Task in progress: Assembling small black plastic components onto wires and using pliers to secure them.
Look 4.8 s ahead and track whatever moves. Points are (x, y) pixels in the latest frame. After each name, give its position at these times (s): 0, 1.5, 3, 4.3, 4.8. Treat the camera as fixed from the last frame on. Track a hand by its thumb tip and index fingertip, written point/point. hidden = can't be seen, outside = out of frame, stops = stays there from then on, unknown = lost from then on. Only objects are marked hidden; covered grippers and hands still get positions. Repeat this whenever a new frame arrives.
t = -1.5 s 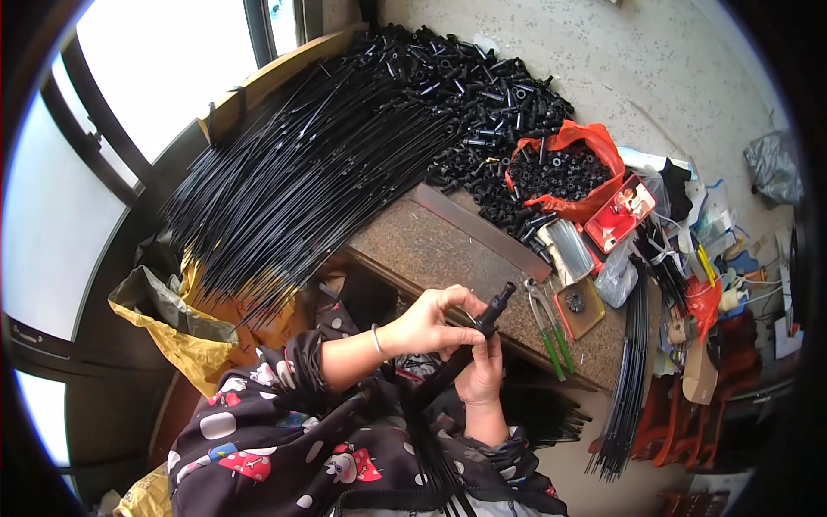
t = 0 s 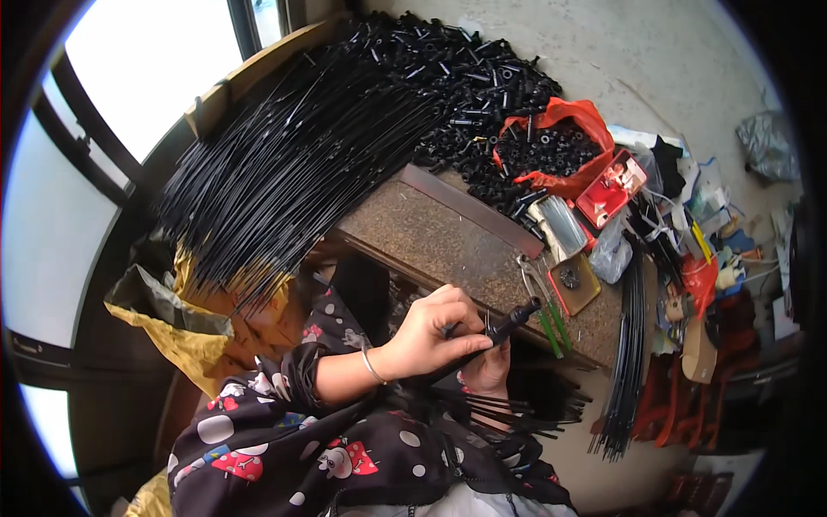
black umbrella rib bundle with runner: (468, 358) (433, 310) (492, 284) (468, 221) (492, 230)
green-handled pliers: (543, 304) (543, 304) (531, 299) (485, 340) (491, 350)
left hand: (485, 344)/(477, 332) (436, 334)/(447, 310) (499, 314)/(512, 272) (499, 329)/(502, 233) (497, 349)/(515, 236)
right hand: (486, 344)/(488, 326) (440, 331)/(452, 324) (540, 336)/(545, 324) (490, 387)/(490, 365) (474, 406)/(469, 375)

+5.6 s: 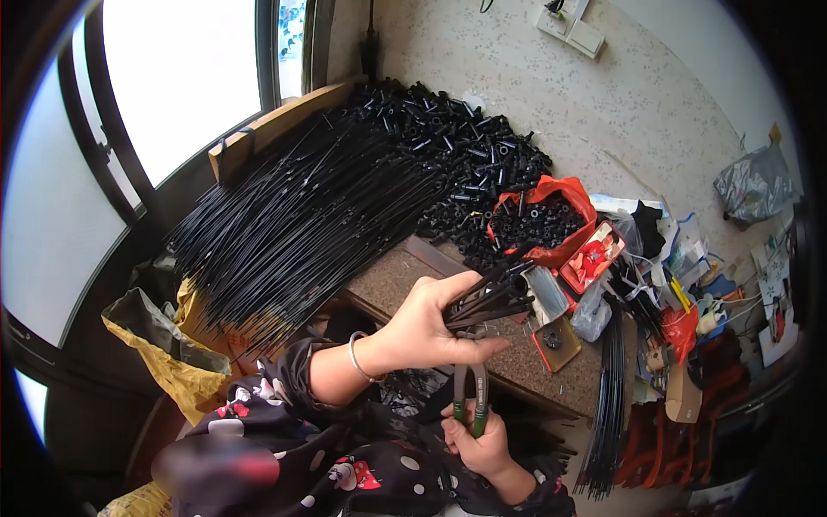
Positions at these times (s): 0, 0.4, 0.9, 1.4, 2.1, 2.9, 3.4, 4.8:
black umbrella rib bundle with runner: (481, 302) (453, 302) (455, 314) (453, 343) (446, 289) (444, 275) (462, 285) (480, 295)
green-handled pliers: (470, 390) (475, 388) (568, 338) (569, 296) (497, 354) (507, 350) (487, 362) (489, 390)
left hand: (500, 352)/(494, 309) (493, 342)/(481, 314) (476, 358)/(476, 336) (477, 372)/(471, 345) (464, 312)/(453, 294) (459, 299)/(458, 298) (486, 309)/(484, 300) (506, 358)/(491, 324)
right hand: (448, 426)/(447, 412) (459, 410)/(464, 399) (509, 377)/(517, 362) (494, 351)/(534, 320) (507, 408)/(514, 398) (535, 401)/(539, 382) (476, 403)/(485, 371) (479, 423)/(464, 404)

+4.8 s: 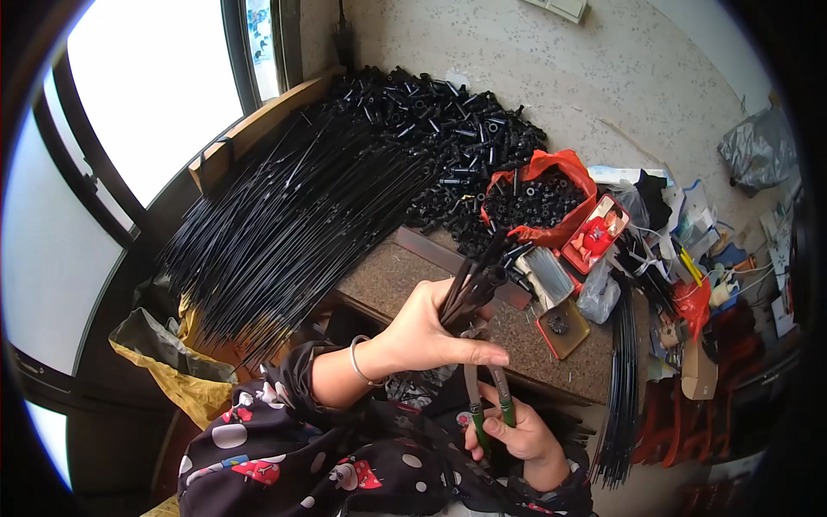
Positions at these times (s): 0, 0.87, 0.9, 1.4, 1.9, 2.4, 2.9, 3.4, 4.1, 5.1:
black umbrella rib bundle with runner: (468, 292) (458, 306) (458, 305) (505, 333) (507, 346) (495, 362) (439, 289) (462, 308) (441, 306) (337, 251)
green-handled pliers: (487, 390) (530, 318) (526, 318) (610, 308) (602, 338) (589, 313) (477, 385) (494, 386) (489, 382) (521, 347)
left hand: (500, 361)/(482, 323) (500, 348)/(494, 311) (501, 346)/(494, 310) (519, 368)/(522, 333) (530, 396)/(537, 335) (509, 413)/(536, 339) (478, 358)/(481, 308) (479, 350)/(470, 329) (490, 362)/(471, 338) (380, 292)/(374, 292)
right hand: (477, 427)/(461, 406) (553, 337)/(559, 326) (551, 337)/(558, 327) (555, 333)/(561, 327) (518, 371)/(536, 355) (509, 366)/(525, 350) (471, 418)/(461, 400) (485, 429)/(478, 408) (474, 413)/(480, 384) (524, 372)/(540, 358)

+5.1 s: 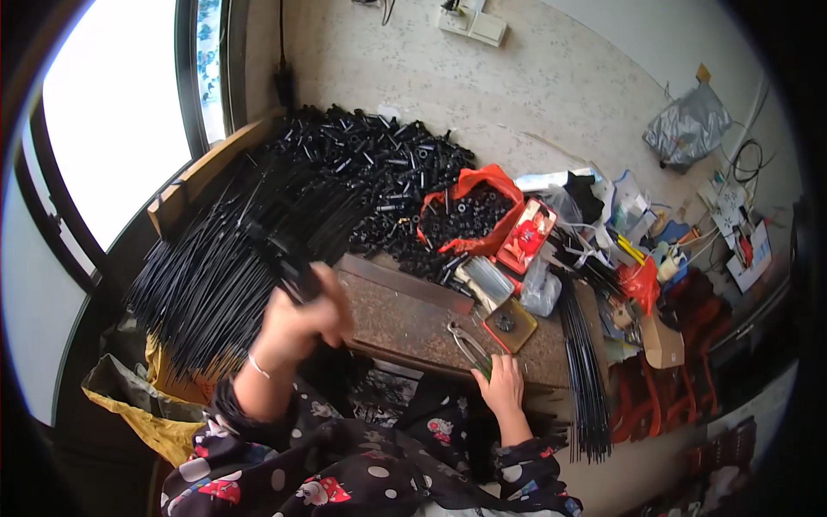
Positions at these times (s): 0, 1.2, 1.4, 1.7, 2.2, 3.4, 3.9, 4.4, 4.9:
black umbrella rib bundle with runner: (292, 271) (452, 374) (433, 371) (433, 369) (383, 381) (428, 354) (435, 348) (426, 343) (447, 338)
green-handled pliers: (473, 352) (462, 338) stops
left hand: (331, 302)/(326, 304) (450, 366)/(446, 365) (450, 375)/(443, 372) (445, 378)/(446, 373) (415, 384)/(414, 378) (416, 363)/(423, 353) (422, 362)/(432, 345) (441, 349)/(446, 344) (447, 256)/(449, 250)
right hand: (480, 373)/(492, 358) (470, 380)/(477, 361) (458, 374)/(469, 359) (460, 376)/(471, 349) (491, 433)/(516, 372) (462, 367)/(455, 343) (455, 339)/(456, 316) (446, 357)/(448, 341) (488, 319)/(486, 311)

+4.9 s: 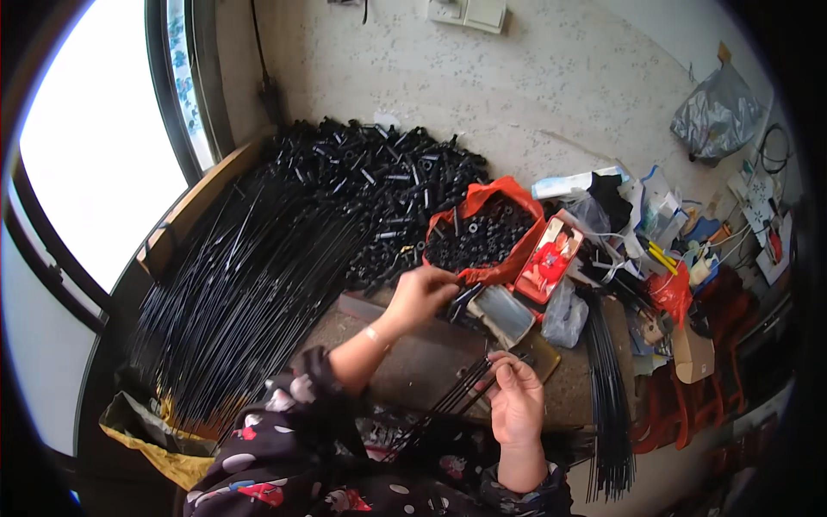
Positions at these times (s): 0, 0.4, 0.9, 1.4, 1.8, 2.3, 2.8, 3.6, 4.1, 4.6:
black umbrella rib bundle with runner: (446, 403) (461, 407) (481, 402) (430, 438) (387, 470) (389, 473) (411, 458) (438, 443) (418, 449) (391, 456)
small black plastic notched cap: hidden hidden hidden (449, 398) (424, 438) (427, 439) (438, 445) (464, 423) (443, 438) (408, 432)
left hand: (450, 294)/(453, 286) (440, 253)/(438, 253) (431, 248)/(435, 238) (436, 394)/(446, 382) (411, 439)/(424, 427) (414, 437)/(426, 431) (428, 441)/(440, 440) (445, 432)/(444, 425) (448, 458)/(448, 429) (406, 426)/(424, 436)
right hand: (494, 381)/(493, 371) (503, 376)/(499, 369) (499, 368)/(492, 361) (464, 431)/(465, 415) (434, 461)/(438, 440) (440, 458)/(447, 436) (452, 454)/(451, 428) (461, 435)/(468, 409) (450, 453)/(454, 426) (429, 445)/(451, 425)

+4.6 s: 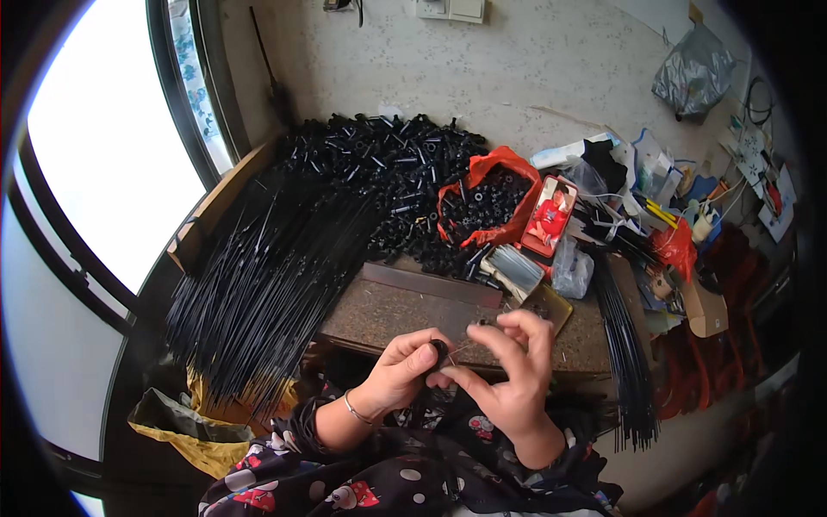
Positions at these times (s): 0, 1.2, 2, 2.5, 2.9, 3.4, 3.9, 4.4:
black umbrella rib bundle with runner: (424, 377) (390, 336) (400, 336) (397, 345) (401, 339) (430, 346) (441, 343) (446, 340)
green-handled pliers: hidden (466, 364) (486, 366) (469, 388) (476, 363) (465, 393) (553, 293) (507, 314)
small black plastic notched cap: (438, 352) (395, 321) (405, 322) (400, 330) (403, 324) (431, 332) (442, 333) (447, 331)
left hand: (436, 343)/(453, 356) (387, 292)/(422, 293) (438, 331)/(436, 319) (441, 376)/(426, 330) (452, 372)/(433, 330) (468, 350)/(453, 339) (485, 355)/(472, 309) (492, 355)/(480, 311)
right hand: (458, 361)/(475, 334) (495, 401)/(494, 389) (488, 416)/(485, 396) (479, 438)/(468, 427) (486, 394)/(486, 370) (460, 427)/(455, 419) (545, 323)/(549, 314) (536, 324)/(534, 310)

